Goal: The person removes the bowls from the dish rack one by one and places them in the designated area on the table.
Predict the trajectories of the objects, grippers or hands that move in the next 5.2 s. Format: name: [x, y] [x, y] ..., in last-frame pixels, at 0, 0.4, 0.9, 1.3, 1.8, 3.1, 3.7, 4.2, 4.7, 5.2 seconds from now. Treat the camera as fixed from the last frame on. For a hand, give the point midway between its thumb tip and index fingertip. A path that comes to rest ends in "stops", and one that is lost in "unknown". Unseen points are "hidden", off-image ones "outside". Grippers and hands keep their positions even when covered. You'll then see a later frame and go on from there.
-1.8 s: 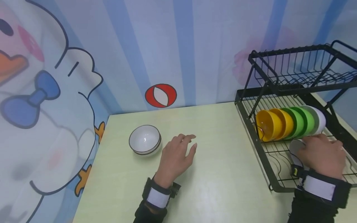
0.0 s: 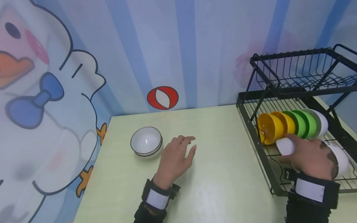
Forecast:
white bowl with dark rim: [289, 149] [292, 142] [293, 137] [293, 135] [285, 131] [235, 127] [211, 132] [202, 134] [198, 135] [191, 137]
left hand: [193, 141] [192, 139] [190, 138] [190, 137] [190, 136] [185, 132] [188, 135] [193, 140] [196, 145] [197, 149]
right hand: [276, 146] [279, 138] [279, 129] [284, 125] [279, 119] [235, 114] [211, 119] [203, 122] [201, 124] [196, 126]

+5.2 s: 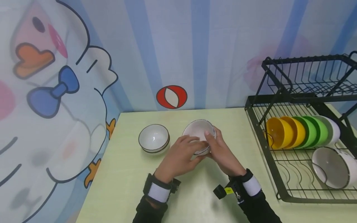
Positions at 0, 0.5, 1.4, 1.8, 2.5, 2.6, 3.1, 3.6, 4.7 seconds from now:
left hand: [204, 148] [200, 148] [196, 150] [195, 151] [195, 150] [195, 150] [194, 149] [194, 147] [210, 150]
right hand: [205, 126] [204, 127] [209, 125] [213, 124] [219, 123] [220, 123] [228, 123] [251, 120] [281, 124]

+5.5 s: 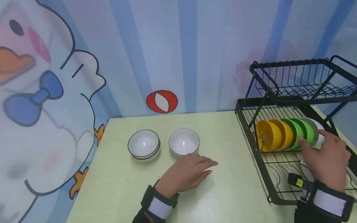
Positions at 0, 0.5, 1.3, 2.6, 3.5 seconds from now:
right hand: [303, 135] [317, 140] [315, 146] [302, 148] [299, 151]

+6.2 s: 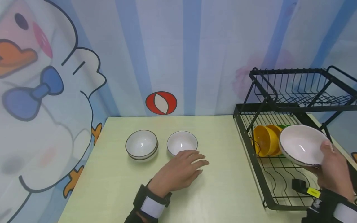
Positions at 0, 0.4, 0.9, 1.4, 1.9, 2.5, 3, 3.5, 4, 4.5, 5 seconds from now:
white bowl with dark rim: hidden [295, 144] [281, 143] [263, 141] [247, 139] [225, 136] [210, 137] [198, 138] [189, 140] [185, 141] [185, 141]
left hand: [202, 163] [201, 163] [200, 160] [199, 155] [193, 150] [190, 147] [191, 146] [191, 147] [188, 149] [183, 156] [181, 153]

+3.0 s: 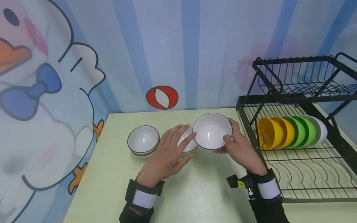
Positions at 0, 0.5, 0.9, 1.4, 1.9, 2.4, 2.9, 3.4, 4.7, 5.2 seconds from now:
white bowl with dark rim: [213, 131] [200, 133] [191, 135] [187, 137] [187, 136] [186, 136] stops
left hand: [192, 142] [192, 143] [190, 144] [185, 151] [183, 148] [184, 149] [183, 148] [181, 148] [189, 144] [192, 143]
right hand: [220, 126] [208, 128] [200, 130] [196, 131] [195, 130] [199, 131] [202, 131] [214, 126] [215, 128] [220, 126]

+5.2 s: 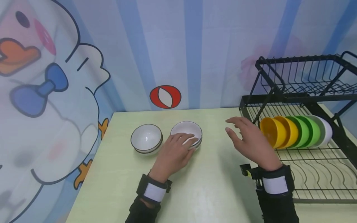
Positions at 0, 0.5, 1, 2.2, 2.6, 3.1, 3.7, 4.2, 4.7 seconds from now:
left hand: [194, 142] [197, 142] [199, 143] [205, 146] [208, 148] [214, 155] [221, 162] [223, 166] [223, 166]
right hand: [223, 125] [237, 121] [261, 118] [279, 120] [281, 121] [279, 123] [278, 125] [273, 122] [267, 125]

